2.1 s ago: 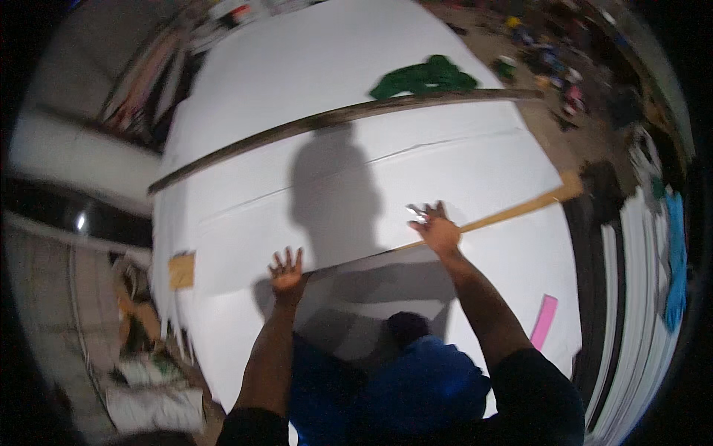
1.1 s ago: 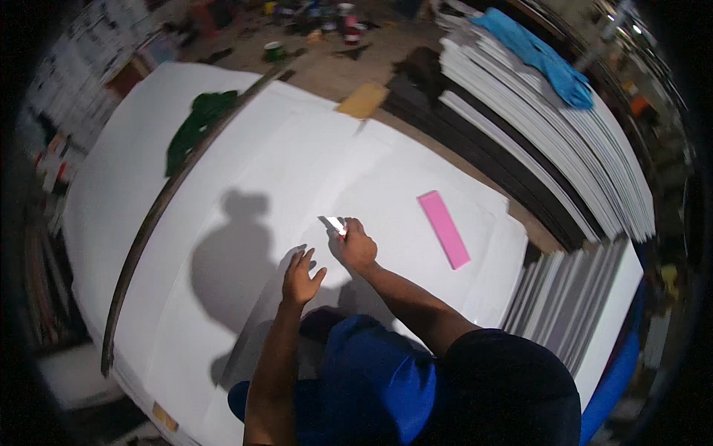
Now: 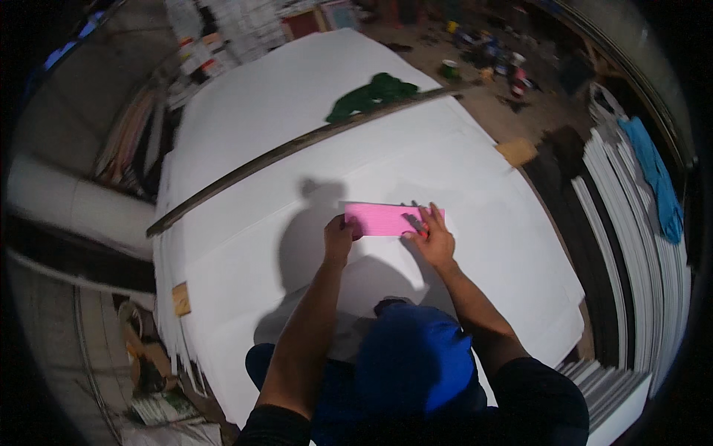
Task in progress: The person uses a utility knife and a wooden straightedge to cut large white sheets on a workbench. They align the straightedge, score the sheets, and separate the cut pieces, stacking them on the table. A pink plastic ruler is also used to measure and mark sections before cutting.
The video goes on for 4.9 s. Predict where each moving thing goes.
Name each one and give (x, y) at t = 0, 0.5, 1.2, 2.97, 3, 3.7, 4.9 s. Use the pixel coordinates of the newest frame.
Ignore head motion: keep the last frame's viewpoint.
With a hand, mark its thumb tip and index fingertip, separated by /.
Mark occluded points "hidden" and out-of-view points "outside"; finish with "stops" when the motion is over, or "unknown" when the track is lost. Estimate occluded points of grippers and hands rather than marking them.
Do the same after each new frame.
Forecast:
red utility knife: (424, 221) (262, 211) (205, 275) (209, 272) stops
pink rectangular ruler: (392, 220) (233, 264) (204, 302) (200, 302) (199, 302) (202, 305) (205, 305)
left hand: (353, 218)/(354, 216) (238, 286)/(233, 283) (228, 332)/(231, 337) (221, 340)/(222, 344) (220, 341)/(221, 344) (215, 293)/(205, 294) (218, 291)/(210, 297)
right hand: (405, 235)/(424, 204) (262, 232)/(268, 197) (212, 286)/(204, 268) (209, 279)/(219, 269) (209, 279)/(220, 269) (211, 280)/(218, 271) (217, 280)/(208, 277)

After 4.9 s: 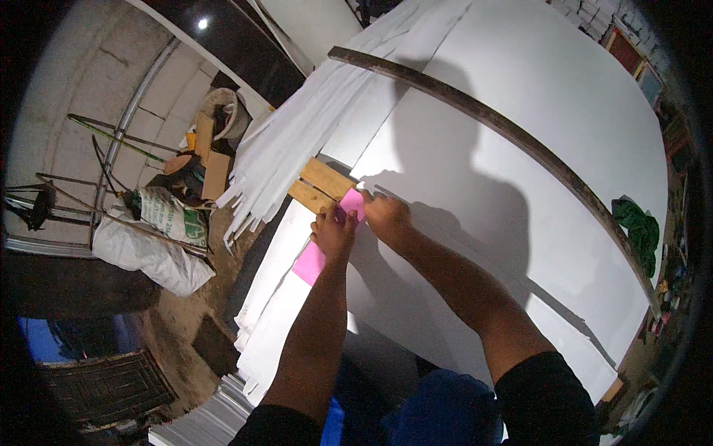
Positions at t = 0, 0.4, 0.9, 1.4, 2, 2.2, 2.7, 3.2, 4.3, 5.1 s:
red utility knife: (365, 194) (428, 230) (561, 269) hidden hidden hidden hidden hidden outside (557, 413)
pink rectangular ruler: (330, 235) (340, 253) (473, 314) outside hidden hidden hidden hidden (623, 405) (585, 382)
left hand: (357, 214)/(337, 204) (362, 236)/(338, 227) (435, 328)/(399, 323) outside unknown
right hand: (370, 208)/(362, 189) (422, 244)/(426, 229) (544, 282)/(542, 288) unknown

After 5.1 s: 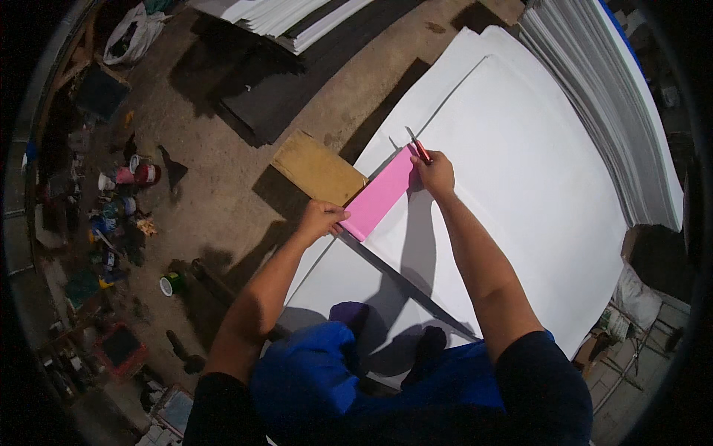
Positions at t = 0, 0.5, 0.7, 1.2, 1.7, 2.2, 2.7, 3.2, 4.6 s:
red utility knife: (420, 147) (415, 145) (420, 145) (417, 152) (475, 203) (485, 219) (470, 213) (496, 208) (499, 188)
pink rectangular ruler: (379, 193) (389, 194) (392, 197) (388, 189) (379, 180) (353, 161) (344, 163) (343, 168) (355, 163)
long white foam strip: (459, 256) (459, 256) (459, 256) (459, 256) (459, 251) (459, 242) (455, 241) (459, 244) (465, 245)
left hand: (349, 214)/(345, 214) (367, 201)/(359, 200) (369, 202)/(364, 198) (360, 190)/(353, 180) (352, 177)/(349, 170) (326, 159)/(323, 151) (316, 160)/(314, 151) (317, 169)/(314, 162) (324, 165)/(323, 158)
right hand: (413, 158)/(422, 153) (407, 157)/(414, 155) (409, 157)/(419, 156) (413, 161)/(428, 146) (474, 212)/(479, 201) (483, 229)/(490, 217) (471, 225)/(475, 212) (493, 221)/(499, 209) (480, 227)/(490, 212)

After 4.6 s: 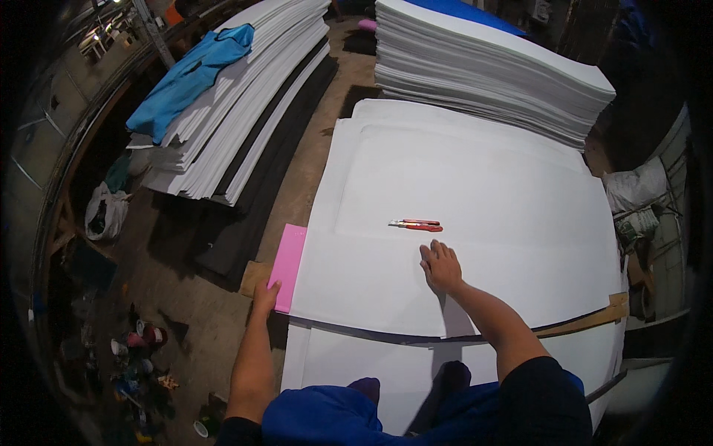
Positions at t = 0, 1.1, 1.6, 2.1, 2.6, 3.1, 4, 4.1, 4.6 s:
pink rectangular ruler: (287, 268) (286, 261) (294, 244) (347, 238) (407, 213) stops
long white foam strip: (432, 288) (432, 284) (449, 276) (462, 264) (479, 246) (500, 243) (672, 146) hidden hidden
left hand: (279, 282)/(278, 277) (278, 272)/(276, 270) (286, 251)/(281, 251) (345, 256)/(321, 245) (387, 228)/(385, 207) (375, 218)/(374, 207) (245, 255)/(286, 227) (232, 270)/(283, 236) unknown
right hand: (423, 263)/(424, 247) (408, 322)/(397, 301) (426, 306)/(415, 287) (443, 288)/(438, 276) (442, 260)/(450, 257) (501, 236)/(506, 232) (630, 263)/(623, 243) (643, 274)/(635, 257) unknown

